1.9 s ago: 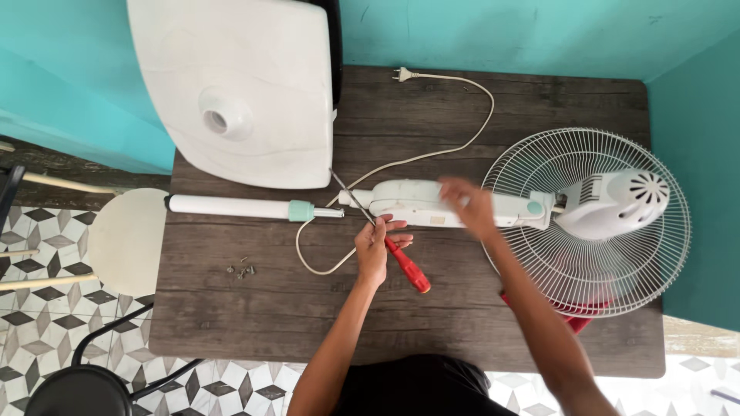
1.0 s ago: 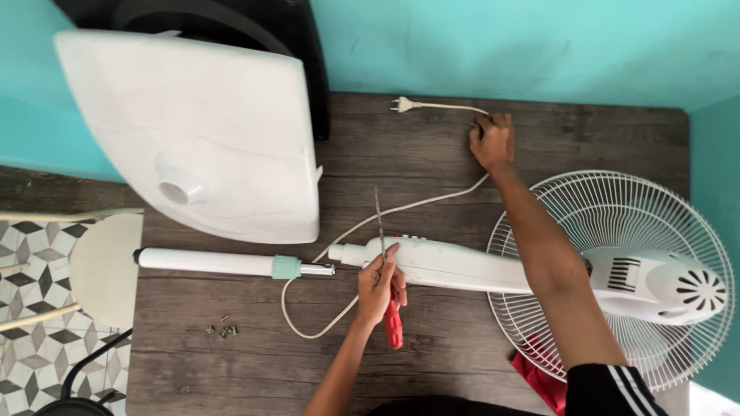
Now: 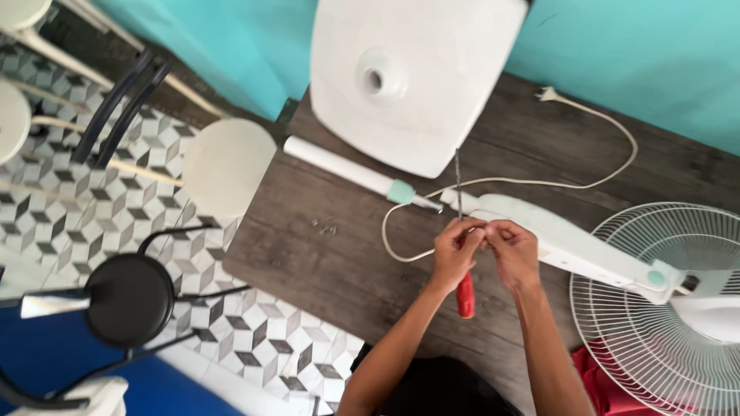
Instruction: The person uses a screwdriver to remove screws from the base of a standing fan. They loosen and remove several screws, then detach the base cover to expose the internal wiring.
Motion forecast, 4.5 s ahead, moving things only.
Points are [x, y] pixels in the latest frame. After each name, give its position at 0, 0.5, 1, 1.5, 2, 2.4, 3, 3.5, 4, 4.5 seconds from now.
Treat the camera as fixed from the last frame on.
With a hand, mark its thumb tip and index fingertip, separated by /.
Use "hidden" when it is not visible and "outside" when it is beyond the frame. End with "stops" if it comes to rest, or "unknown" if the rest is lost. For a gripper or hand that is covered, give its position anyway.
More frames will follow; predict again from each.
red-handled screwdriver: [462, 248] [439, 261] [460, 268] [459, 267] [457, 266] [461, 268] [466, 276] [468, 282] [471, 284] [477, 286]
left hand: [479, 231]/[483, 227] [436, 236]/[442, 234] [321, 187]/[322, 185] [335, 202]/[335, 197] [330, 206]/[335, 207] [327, 203]/[335, 202] [330, 200]/[330, 202] [331, 200]/[333, 202] [327, 210]/[332, 201] [327, 203]/[331, 200]
right hand: [489, 230]/[488, 226] [446, 249]/[441, 240] [456, 254]/[448, 253] [457, 253]/[445, 253] [452, 254]/[443, 253] [453, 257]/[446, 255] [456, 266]/[451, 264] [454, 272]/[452, 269] [459, 276]/[456, 271] [462, 278]/[460, 273]

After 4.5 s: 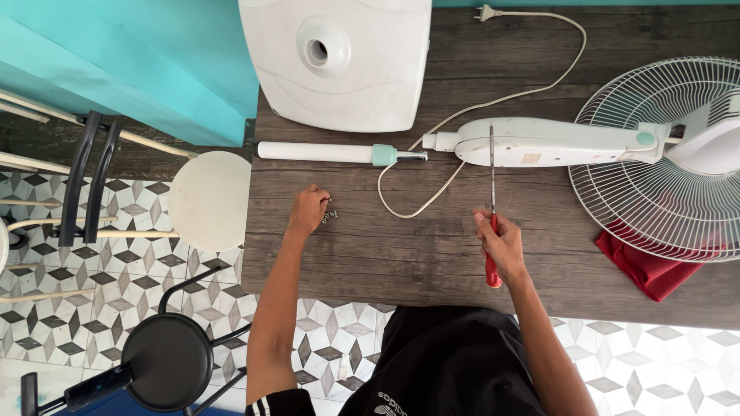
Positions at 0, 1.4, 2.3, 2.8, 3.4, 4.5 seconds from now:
red-handled screwdriver: [494, 218] [619, 237] [635, 231] [628, 229] [642, 215] [644, 218]
white fan body with motor and wire grille: [632, 143] [653, 148] [663, 137] [657, 140] [650, 144] [643, 141]
left hand: [325, 201]/[327, 197] [502, 145]/[494, 121] [505, 115]/[490, 107] [503, 117]/[489, 109] [502, 121]/[488, 113] [496, 139]/[486, 120]
right hand: [478, 216]/[473, 214] [623, 244]/[621, 221] [636, 236]/[634, 211] [630, 233]/[627, 212] [655, 207]/[636, 200] [663, 231]/[649, 208]

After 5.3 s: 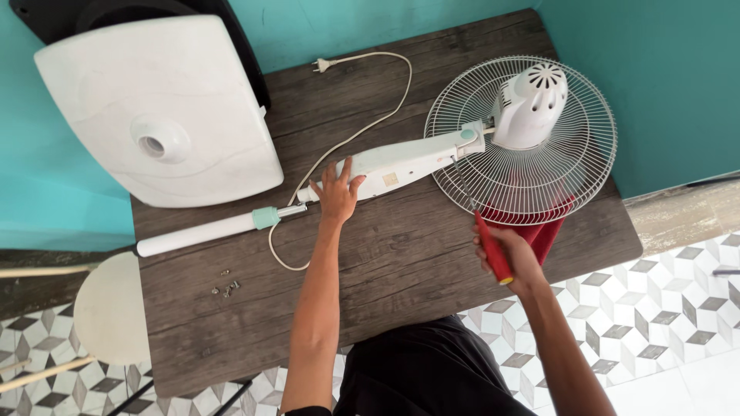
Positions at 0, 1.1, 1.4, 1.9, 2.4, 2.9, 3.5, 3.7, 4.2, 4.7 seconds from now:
red-handled screwdriver: [481, 222] [487, 207] [482, 193] [468, 182] [472, 177] [488, 166] [498, 123] [497, 121] [510, 115] [513, 111]
left hand: [362, 177]/[349, 160] [359, 172]/[342, 156] [357, 169]/[341, 157] [356, 163]/[335, 143] [358, 173]/[381, 143] [361, 184]/[386, 142] [370, 205]/[386, 150] [372, 204]/[388, 150] [370, 198]/[389, 155] [375, 209]/[387, 158]
right hand: [488, 227]/[470, 226] [494, 233]/[508, 221] [479, 216]/[505, 205] [476, 204]/[479, 186] [470, 201]/[490, 183] [488, 178]/[508, 159] [503, 117]/[511, 86] [497, 105]/[524, 77] [519, 113]/[513, 92] [508, 126]/[521, 91]

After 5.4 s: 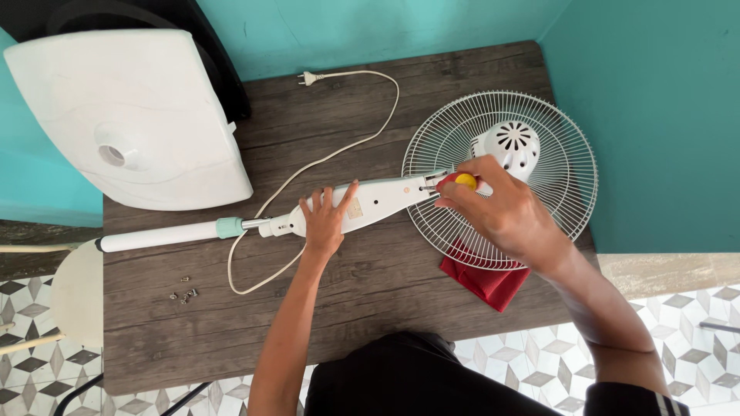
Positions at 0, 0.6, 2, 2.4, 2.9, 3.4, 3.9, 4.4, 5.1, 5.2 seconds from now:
red-handled screwdriver: [447, 183] [434, 190] [446, 192] [442, 194] [443, 194] [441, 195] [447, 185] stops
right hand: [435, 209]/[443, 186] [429, 214]/[441, 194] [442, 196]/[463, 183] [445, 201]/[456, 176] [441, 220]/[454, 192] [458, 198]/[448, 182] [443, 192]/[452, 169] [437, 186]/[451, 172] [468, 191]/[460, 181] [467, 201]/[457, 182]

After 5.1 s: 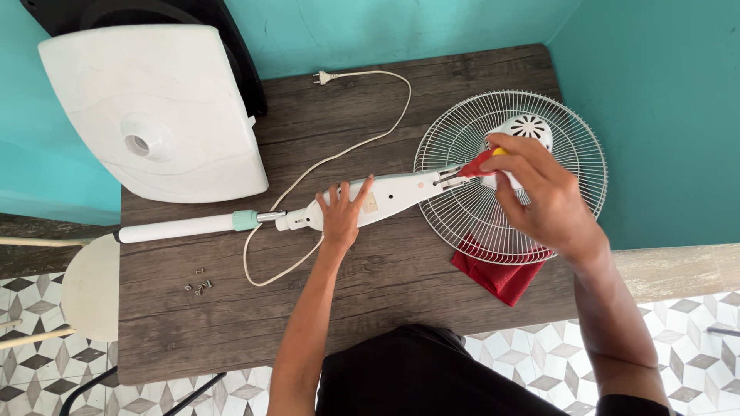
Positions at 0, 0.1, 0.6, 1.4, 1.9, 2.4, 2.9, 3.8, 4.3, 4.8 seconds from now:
red-handled screwdriver: [469, 168] [469, 167] [471, 170] [466, 179] [461, 184] [468, 212] [476, 240] stops
right hand: [491, 173]/[484, 163] [489, 183]/[481, 163] [481, 174]/[497, 150] [462, 187]/[482, 157] [488, 194]/[474, 191] [476, 232]/[491, 215] [477, 264]/[501, 256] [490, 268]/[507, 256] [482, 254]/[498, 244] [470, 260]/[502, 247]

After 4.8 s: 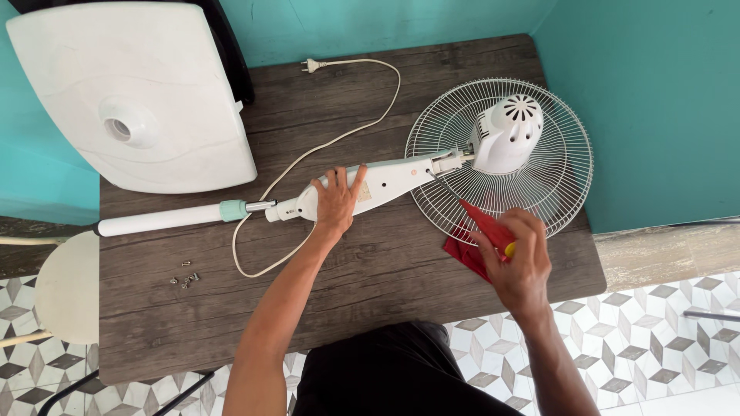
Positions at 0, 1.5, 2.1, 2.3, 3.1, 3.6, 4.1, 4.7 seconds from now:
red-handled screwdriver: [471, 211] [469, 210] [473, 204] [468, 206] [457, 215] [453, 213] [452, 215] [445, 210]
left hand: [347, 212]/[364, 166] [346, 215]/[364, 168] [348, 214]/[363, 167] [348, 215]/[362, 169] [349, 213]/[359, 179] [355, 216]/[358, 180] [358, 224]/[352, 181] [370, 224]/[349, 176]
right hand: [469, 233]/[500, 218] [483, 238]/[485, 233] [485, 221]/[501, 220] [483, 230]/[498, 214] [472, 238]/[471, 226] [461, 243]/[468, 229] [460, 235]/[487, 229] [443, 228]/[455, 222]

